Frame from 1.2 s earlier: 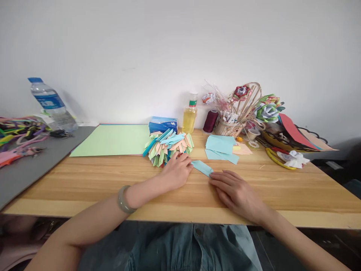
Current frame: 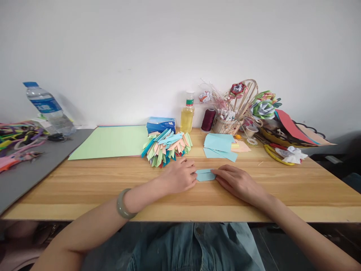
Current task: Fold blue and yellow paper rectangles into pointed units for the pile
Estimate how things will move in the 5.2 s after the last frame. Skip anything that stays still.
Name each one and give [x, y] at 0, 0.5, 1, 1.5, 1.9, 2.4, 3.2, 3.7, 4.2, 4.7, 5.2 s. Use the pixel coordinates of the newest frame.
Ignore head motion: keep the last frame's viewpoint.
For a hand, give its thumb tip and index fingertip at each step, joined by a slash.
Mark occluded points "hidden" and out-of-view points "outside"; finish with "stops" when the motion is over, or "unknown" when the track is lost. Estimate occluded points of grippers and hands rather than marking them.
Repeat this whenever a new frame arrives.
light blue folded paper unit: [205, 175] [203, 173] [199, 173] [198, 173] [200, 173] [204, 172] [203, 171] [203, 169] [203, 170] [204, 169] [207, 171]
left hand: [197, 178]/[192, 177] [195, 176]/[193, 175] [190, 180]/[195, 175] [195, 178]/[193, 177] [193, 179]/[194, 176] [195, 178]/[193, 178] [197, 173]/[195, 174] [195, 170]/[195, 172] [195, 168]/[194, 171] [195, 168]/[196, 166] [195, 182]/[203, 177]
right hand: [220, 177]/[211, 173] [215, 176]/[211, 178] [206, 175]/[197, 173] [206, 174]/[193, 168] [209, 173]/[196, 170] [220, 175]/[215, 163] [215, 173]/[212, 176] [213, 170]/[211, 173] [213, 170]/[214, 175] [215, 170]/[212, 168] [220, 174]/[208, 169]

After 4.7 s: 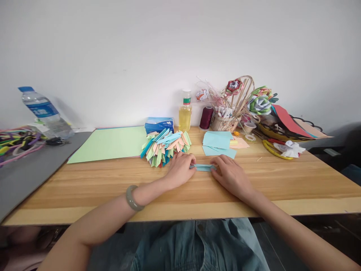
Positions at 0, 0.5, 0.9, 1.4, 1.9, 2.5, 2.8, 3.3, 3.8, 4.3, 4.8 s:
left hand: [194, 166]/[195, 164] [195, 180]/[203, 175] [198, 184]/[204, 174] [198, 184]/[202, 177] [189, 173]/[200, 170] [187, 177]/[202, 175] [190, 179]/[200, 176] [200, 181]/[197, 179] [201, 176]/[197, 173] [202, 175]/[197, 173] [197, 166]/[192, 169]
right hand: [214, 167]/[211, 165] [219, 171]/[207, 166] [210, 195]/[202, 173] [217, 186]/[212, 169] [211, 186]/[203, 167] [210, 192]/[202, 171] [210, 190]/[202, 171] [219, 177]/[212, 161] [210, 172]/[206, 173] [208, 168]/[207, 171] [206, 164]/[211, 167]

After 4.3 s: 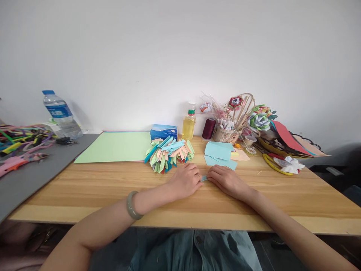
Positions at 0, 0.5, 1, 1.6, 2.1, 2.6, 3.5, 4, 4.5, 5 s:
left hand: [203, 184]/[198, 182] [198, 175]/[193, 178] [196, 176]/[192, 178] [192, 178]/[200, 172] [204, 182]/[202, 180] [199, 177]/[200, 178] [198, 176]/[195, 176] [190, 173]/[194, 175] [192, 171]/[189, 173] [194, 172]/[189, 176]
right hand: [209, 177]/[208, 180] [207, 173]/[212, 177] [208, 172]/[213, 175] [213, 171]/[215, 173] [207, 176]/[205, 177] [204, 175]/[205, 177] [211, 175]/[208, 177] [214, 175]/[206, 174] [216, 174]/[214, 174] [214, 177]/[209, 173]

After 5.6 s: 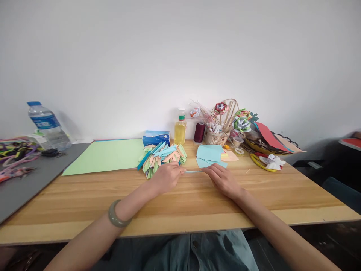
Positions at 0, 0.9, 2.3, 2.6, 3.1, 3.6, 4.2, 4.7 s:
light blue folded paper unit: [193, 172] [152, 144] stops
light blue paper rectangle: hidden [205, 162] [201, 195] [204, 193] [205, 188] stops
left hand: [181, 170]/[184, 174] [152, 145]/[148, 153] [202, 212]/[197, 195] [200, 205]/[195, 202] [191, 189]/[193, 192] [191, 187]/[192, 190] [188, 185]/[191, 189] [191, 191]/[206, 193]
right hand: [211, 174]/[201, 171] [213, 166]/[208, 165] [211, 192]/[202, 191] [214, 195]/[206, 193] [212, 184]/[217, 189] [214, 184]/[219, 191] [213, 183]/[220, 190] [218, 182]/[221, 185]

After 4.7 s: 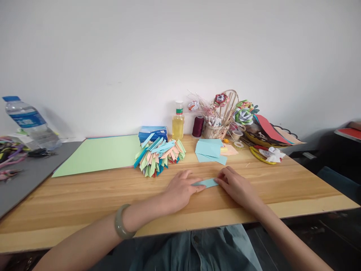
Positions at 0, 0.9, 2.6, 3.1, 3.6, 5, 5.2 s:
light blue paper rectangle: [206, 184] [203, 184] [203, 185] [199, 184] [200, 174] [198, 182] [198, 181]
left hand: [191, 188]/[206, 189] [179, 195]/[195, 192] [192, 196]/[193, 189] [188, 182]/[188, 186] [194, 178]/[193, 164] [195, 185]/[198, 172] [188, 186]/[196, 174]
right hand: [219, 177]/[221, 181] [219, 200]/[210, 183] [223, 198]/[213, 184] [209, 183]/[205, 184] [208, 174]/[207, 184] [207, 189]/[205, 190] [207, 185]/[208, 190]

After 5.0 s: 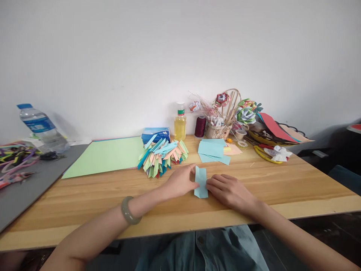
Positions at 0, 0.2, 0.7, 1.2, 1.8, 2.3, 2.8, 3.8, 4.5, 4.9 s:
left hand: [198, 186]/[201, 173] [192, 186]/[199, 175] [191, 188]/[196, 189] [190, 191]/[193, 192] [191, 194]/[190, 196] [196, 195]/[194, 193] [195, 196]/[194, 193] [189, 181]/[192, 179] [187, 176]/[192, 177] [189, 177]/[194, 176]
right hand: [210, 189]/[208, 190] [210, 186]/[211, 191] [203, 197]/[200, 195] [204, 190]/[201, 192] [202, 186]/[205, 191] [203, 186]/[205, 190] [203, 185]/[205, 189] [200, 191]/[193, 188] [200, 170]/[196, 170] [200, 172]/[195, 172]

